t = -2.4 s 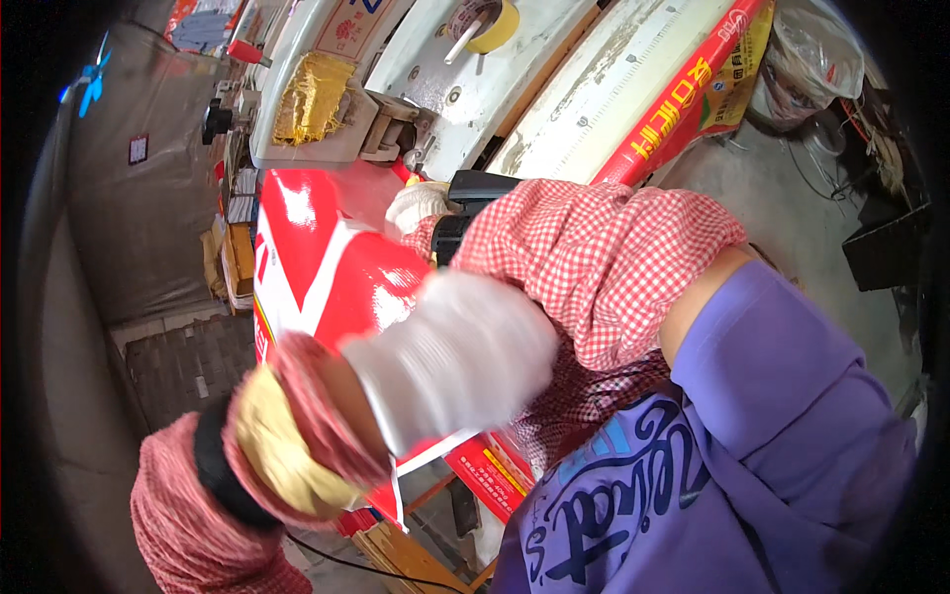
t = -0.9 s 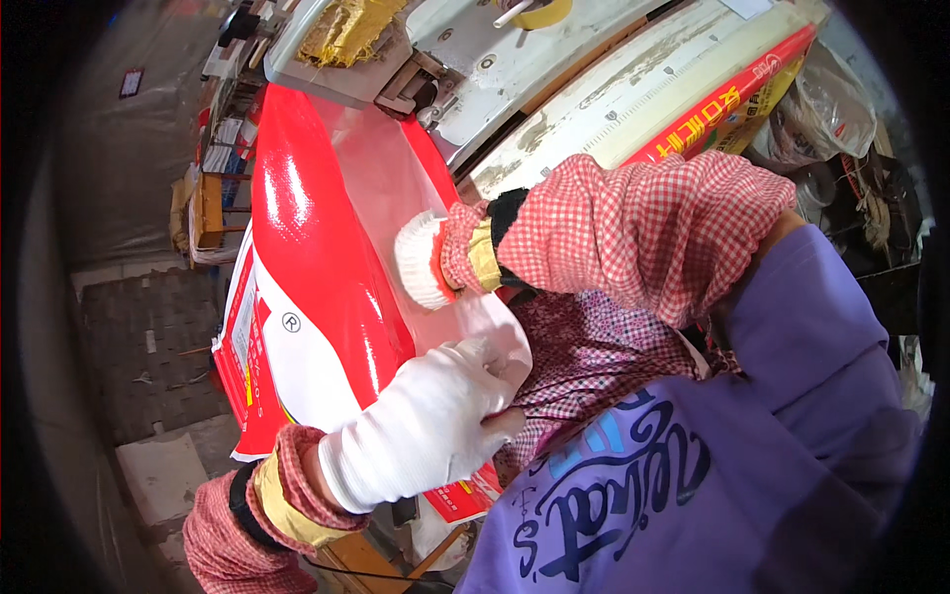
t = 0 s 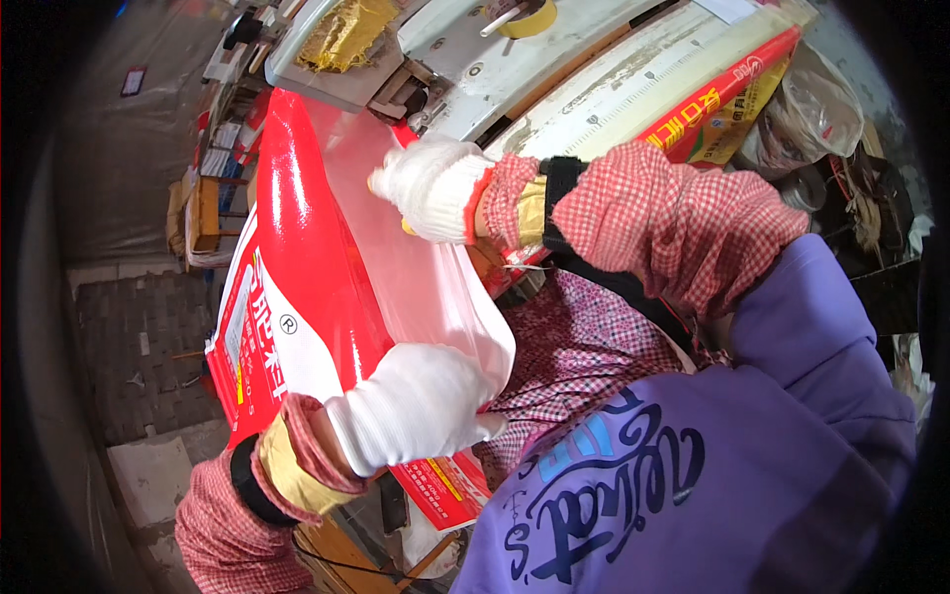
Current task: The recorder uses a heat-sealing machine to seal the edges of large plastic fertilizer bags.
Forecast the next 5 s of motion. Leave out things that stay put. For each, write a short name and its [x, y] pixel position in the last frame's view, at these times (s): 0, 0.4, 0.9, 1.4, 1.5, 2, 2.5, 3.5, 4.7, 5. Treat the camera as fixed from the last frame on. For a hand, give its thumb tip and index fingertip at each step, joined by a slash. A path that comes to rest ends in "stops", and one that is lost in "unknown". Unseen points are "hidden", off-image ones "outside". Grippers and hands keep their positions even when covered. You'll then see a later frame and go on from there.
red and white LUXI fertilizer bag: [319, 282] [332, 267] [322, 294] [268, 203] [253, 197] [199, 202] [236, 403] [357, 593] [464, 499] [452, 508]
left hand: [505, 418]/[489, 386] [520, 413]/[518, 405] [388, 229]/[390, 213] [494, 281]/[485, 281] [462, 227]/[453, 227] [307, 223]/[300, 219] [253, 473]/[227, 475] [501, 565]/[505, 554] [575, 536]/[583, 540] [575, 529]/[579, 534]
right hand: [416, 215]/[400, 188] [447, 224]/[451, 198] [416, 222]/[422, 205] [428, 190]/[437, 183] [423, 190]/[428, 179] [385, 218]/[370, 159] [364, 484]/[365, 471] [316, 436]/[284, 430] [469, 375]/[474, 366] [444, 408]/[449, 408]

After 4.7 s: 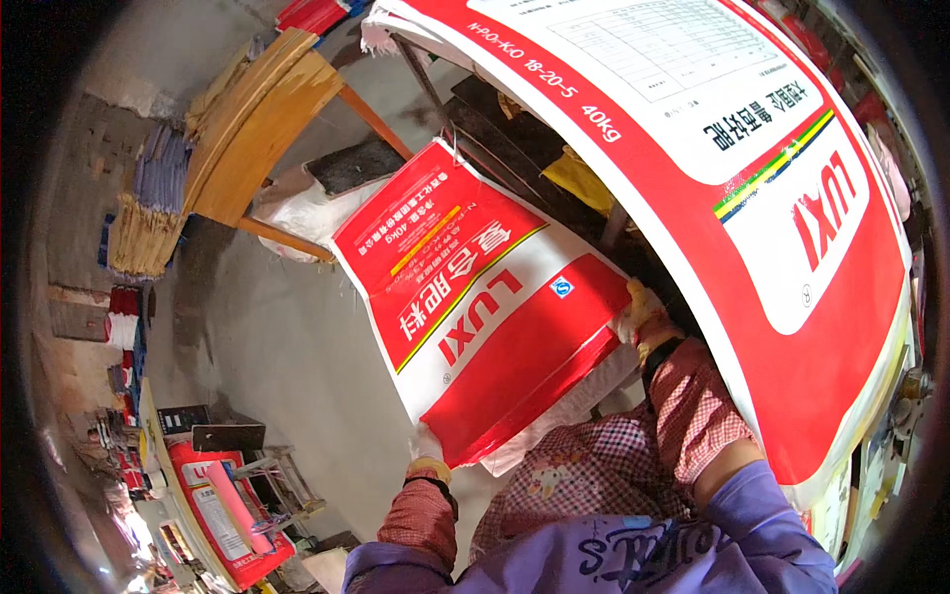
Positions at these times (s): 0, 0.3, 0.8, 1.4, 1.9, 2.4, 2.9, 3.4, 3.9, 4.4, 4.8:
red and white LUXI fertilizer bag: [475, 304] [479, 308] [532, 357] [700, 537] stops
red and white LUXI fertilizer bag: [727, 156] [727, 156] [727, 156] [893, 323] [893, 271] [881, 218] [842, 174] [838, 266] [797, 235] [823, 167] [874, 280]
left hand: [426, 421]/[416, 424] [437, 420]/[424, 419] [447, 377]/[437, 360] [804, 481]/[818, 482] [832, 480]/[841, 475] [910, 400]/[905, 392] [744, 510]/[758, 500] unknown
right hand: [617, 288]/[624, 291] [621, 294]/[617, 297] [670, 457]/[657, 442] [805, 468]/[803, 448] [844, 400]/[835, 400] [896, 380]/[909, 361] [897, 201]/[887, 192] unknown

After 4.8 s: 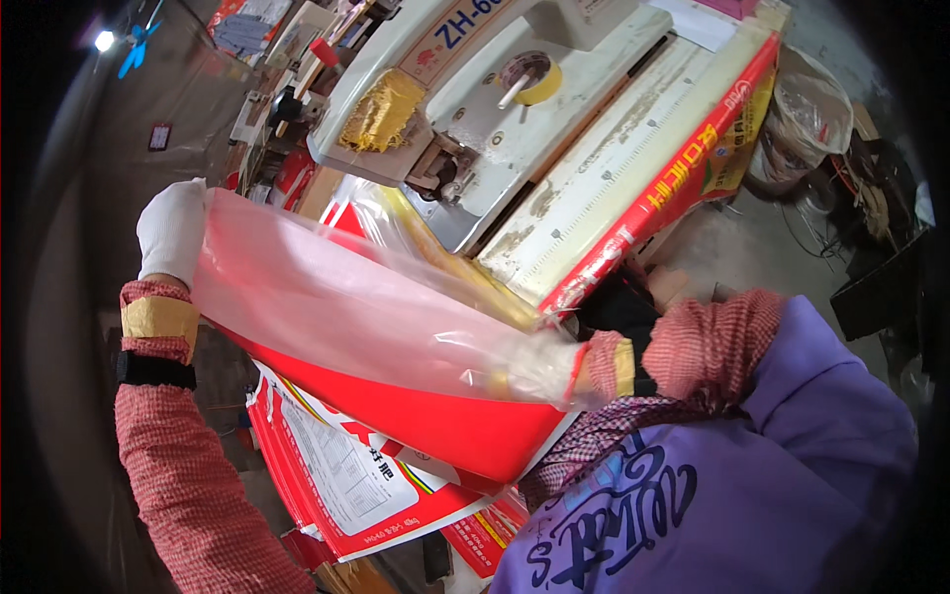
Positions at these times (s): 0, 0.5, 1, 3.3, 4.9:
red and white LUXI fertilizer bag: [378, 356] [393, 366] [389, 414] [382, 342] [384, 331]
left hand: [207, 183]/[198, 198] [237, 185]/[223, 196] [280, 172]/[265, 173] [411, 277]/[408, 286] [433, 351]/[415, 325]
right hand: [502, 385]/[496, 364] [469, 358]/[461, 293] [411, 351]/[398, 343] [463, 231]/[457, 221] [474, 289]/[457, 291]

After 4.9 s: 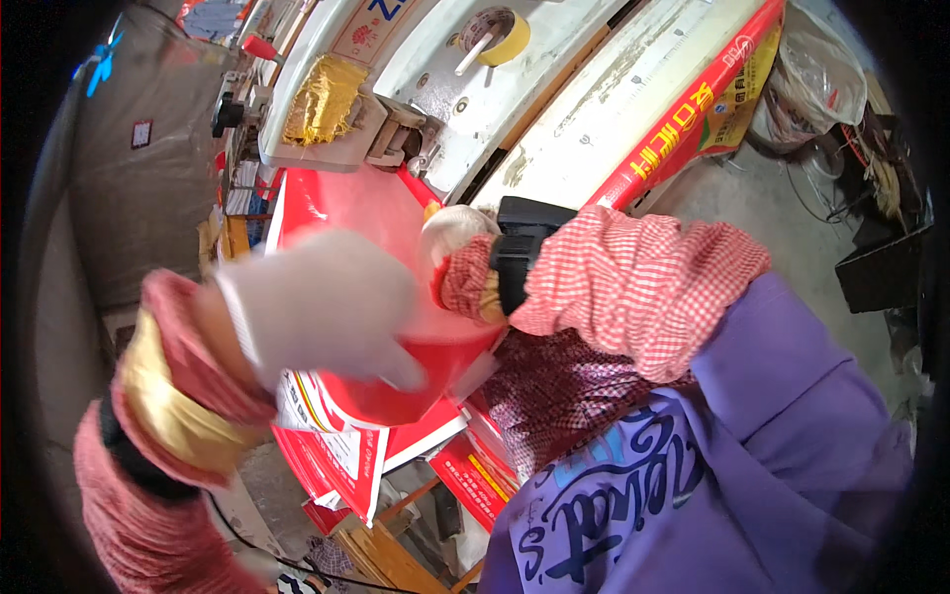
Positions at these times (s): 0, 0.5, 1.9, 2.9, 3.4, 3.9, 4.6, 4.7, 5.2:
red and white LUXI fertilizer bag: [364, 312] [343, 300] [330, 295] [261, 363] [345, 388] [408, 469] [498, 513] stops
left hand: [395, 361]/[377, 331] [519, 445]/[504, 428] [502, 371]/[493, 363] [307, 451]/[295, 446] [399, 480]/[404, 463] [510, 540]/[511, 528] [588, 553]/[588, 553] [591, 550]/[592, 552] [586, 552]/[587, 546]
right hand: [449, 266]/[431, 270] [423, 278]/[411, 275] [494, 171]/[507, 168] [387, 334]/[396, 323] [460, 470]/[465, 470] [456, 411]/[444, 389] [504, 433]/[494, 431] [502, 432]/[490, 431] [491, 442]/[484, 439]

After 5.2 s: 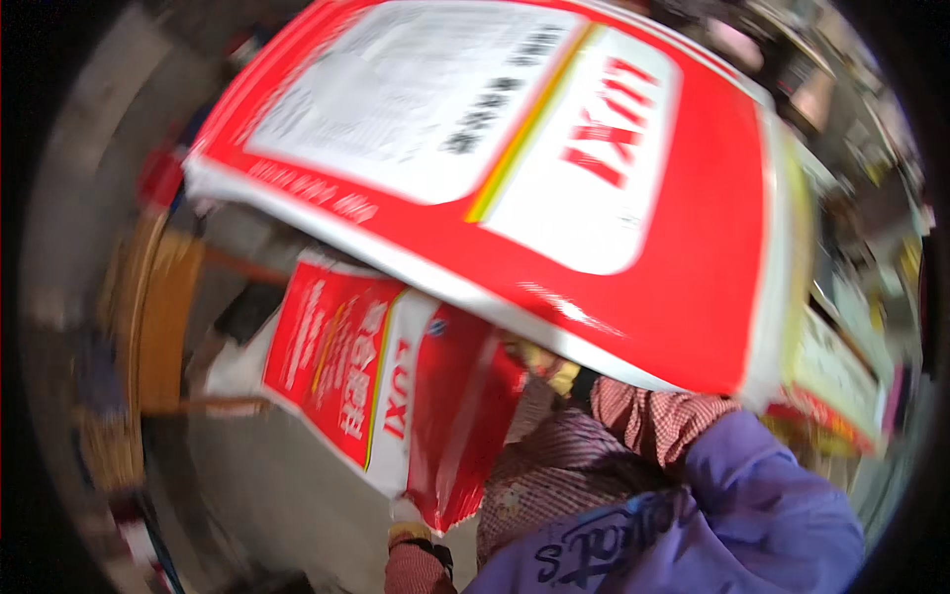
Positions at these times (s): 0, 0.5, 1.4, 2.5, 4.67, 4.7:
red and white LUXI fertilizer bag: [389, 386] [509, 420] [509, 420] hidden hidden hidden
red and white LUXI fertilizer bag: [512, 156] [512, 156] [539, 95] [536, 88] [510, 139] [508, 137]
left hand: [405, 492]/[409, 487] [489, 379]/[477, 364] [742, 346]/[747, 336] [727, 205]/[718, 225] [793, 245]/[788, 243] [789, 228]/[784, 224]
right hand: [517, 349]/[511, 337] [664, 418]/[647, 412] [792, 291]/[772, 305] [733, 273]/[735, 267] [667, 232]/[659, 206] [663, 236]/[656, 213]

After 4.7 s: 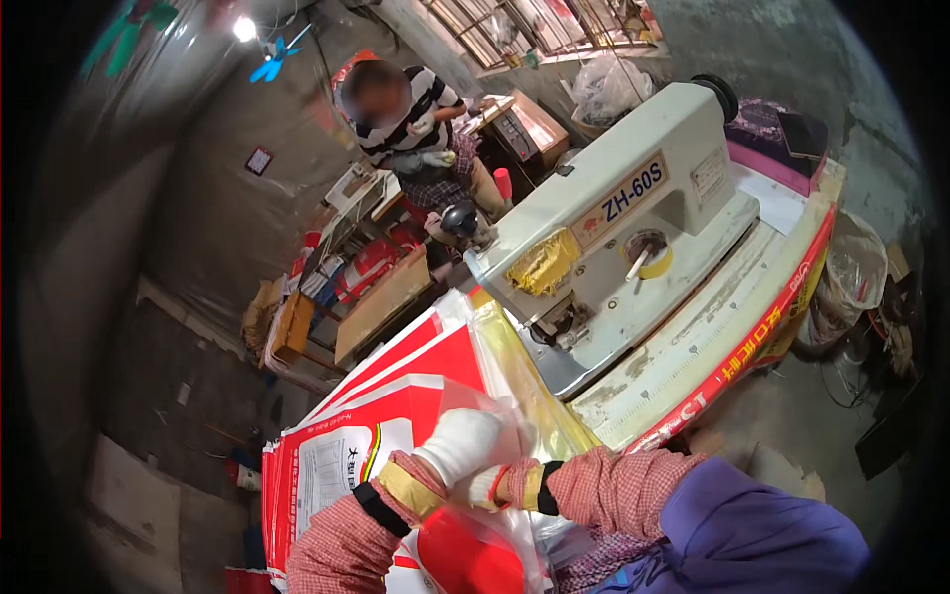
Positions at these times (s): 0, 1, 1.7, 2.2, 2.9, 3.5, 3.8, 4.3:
red and white LUXI fertilizer bag: [401, 483] [439, 469] [461, 502] [457, 497] [475, 484] [481, 476] [485, 477] [504, 486]
left hand: [487, 425]/[487, 424] [342, 268]/[336, 268] [366, 260]/[351, 266] [355, 261]/[346, 238] [497, 317]/[492, 312] [519, 342]/[520, 331] [521, 340]/[520, 330] [514, 335]/[514, 335]
right hand: [455, 498]/[445, 491] [576, 547]/[570, 539] [565, 473]/[560, 422] [548, 479]/[551, 478] [590, 506]/[585, 494] [655, 492]/[650, 478] [655, 494]/[650, 480] [665, 486]/[651, 480]

